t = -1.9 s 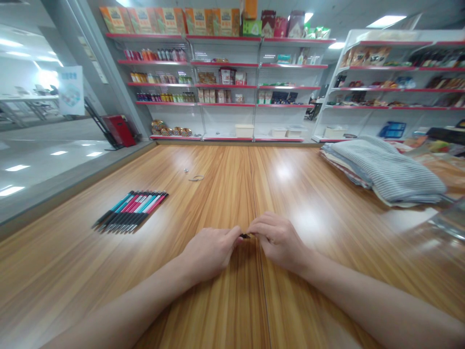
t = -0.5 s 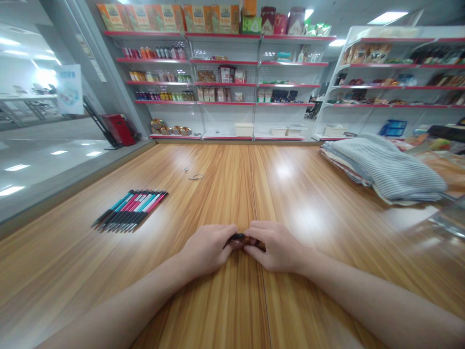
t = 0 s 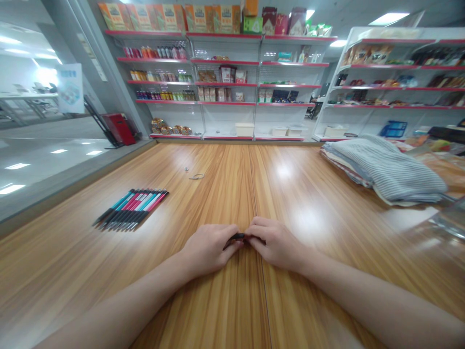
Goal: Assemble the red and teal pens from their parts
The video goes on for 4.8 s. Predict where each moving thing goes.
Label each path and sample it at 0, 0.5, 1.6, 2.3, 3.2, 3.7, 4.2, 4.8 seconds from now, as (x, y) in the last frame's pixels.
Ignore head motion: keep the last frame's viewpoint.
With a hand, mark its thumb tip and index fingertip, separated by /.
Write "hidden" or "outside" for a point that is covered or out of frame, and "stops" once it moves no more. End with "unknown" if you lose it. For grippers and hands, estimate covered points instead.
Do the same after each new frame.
small pen tip cone: (246, 237) hidden (254, 202) stops
right hand: (252, 238)/(246, 241) (248, 244)/(243, 246) (258, 204)/(253, 204) (259, 205)/(255, 202) (258, 204)/(256, 204) (256, 205)/(254, 204) (257, 205)/(253, 201) (256, 205)/(251, 199)

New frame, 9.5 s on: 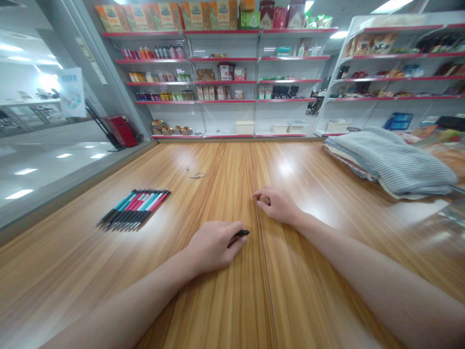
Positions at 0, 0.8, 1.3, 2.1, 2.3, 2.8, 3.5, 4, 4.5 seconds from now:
teal pen barrel: (235, 237) (235, 236) (232, 233) (238, 223) (238, 224) (237, 225) (237, 223) (237, 224) hidden
black pen grip: (243, 233) (243, 233) (239, 226) (247, 221) (242, 225) (250, 220) stops
left hand: (244, 240)/(239, 240) (244, 240)/(239, 240) (236, 238)/(238, 235) (236, 229)/(238, 234) (235, 230)/(237, 235) (235, 229)/(240, 229) (234, 229)/(238, 229) (236, 230)/(239, 230) (235, 228)/(236, 232)
right hand: (260, 201)/(254, 198) (262, 206)/(257, 182) (238, 233)/(251, 237) (244, 227)/(248, 228) (246, 225)/(251, 229) (247, 224)/(239, 216) (245, 228)/(236, 213) (244, 227)/(235, 215) (247, 224)/(237, 213)

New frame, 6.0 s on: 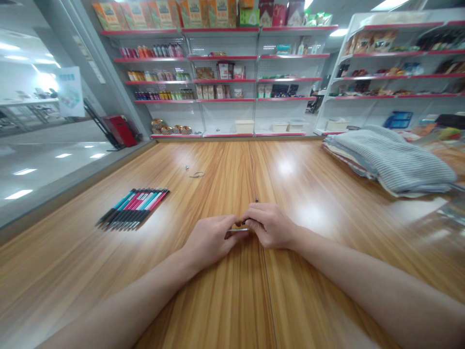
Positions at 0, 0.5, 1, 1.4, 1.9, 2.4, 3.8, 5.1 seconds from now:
black pen grip: (245, 221) (246, 215) (265, 195) (260, 212) (261, 213) (260, 221) stops
small pen spring: (243, 230) (243, 232) (243, 230) (242, 231) (242, 231) (239, 230) (243, 224) (262, 202)
left hand: (244, 233)/(238, 229) (235, 232)/(237, 234) (241, 231)/(237, 235) (241, 231)/(237, 235) (239, 230)/(238, 235) (235, 230)/(237, 234) (236, 227)/(239, 223) (237, 228)/(243, 219)
right hand: (250, 223)/(244, 224) (250, 217)/(246, 219) (266, 191)/(267, 190) (258, 203)/(260, 203) (266, 210)/(258, 209) (267, 217)/(257, 221) (253, 223)/(249, 216) (269, 204)/(263, 205)

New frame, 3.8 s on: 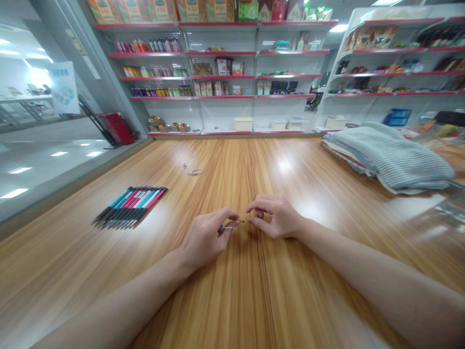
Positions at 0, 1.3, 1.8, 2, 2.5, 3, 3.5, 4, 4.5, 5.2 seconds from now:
black pen grip: (259, 215) (259, 215) (259, 215) (259, 215) (259, 215) (259, 215) (259, 215) (260, 222) (260, 226) (260, 229)
small pen spring: (242, 221) (261, 199) (257, 205) (256, 205) (256, 206) (256, 205) (256, 207) hidden hidden hidden
right hand: (252, 221)/(248, 214) (268, 202)/(262, 202) (264, 204)/(258, 206) (262, 204)/(256, 206) (262, 203)/(256, 205) (261, 203)/(256, 204) (264, 205)/(257, 204) (266, 214)/(256, 217) (267, 218)/(257, 222) (269, 222)/(257, 226)

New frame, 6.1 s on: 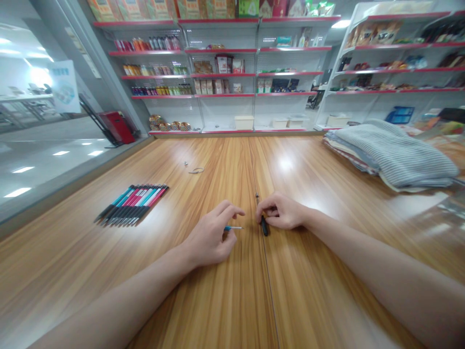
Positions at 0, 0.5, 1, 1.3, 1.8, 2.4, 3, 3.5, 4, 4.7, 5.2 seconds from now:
white ink refill: (235, 228) (236, 227) (235, 227) (239, 224) (244, 220) (268, 232) (292, 283) (283, 294) (273, 296) (267, 287) (268, 293)
left hand: (229, 232)/(245, 217) (229, 232)/(245, 218) (230, 231)/(243, 219) (237, 228)/(240, 226) (238, 225)/(241, 225) (238, 225)/(240, 229) unknown
right hand: (273, 220)/(260, 223) (271, 220)/(259, 223) (271, 220)/(258, 222) (265, 221)/(255, 217) (251, 220)/(254, 224) (272, 208)/(279, 211) (289, 256)/(274, 252) (279, 266)/(271, 265) (273, 267)/(264, 267) (280, 271)/(257, 261) (271, 264)/(262, 268)

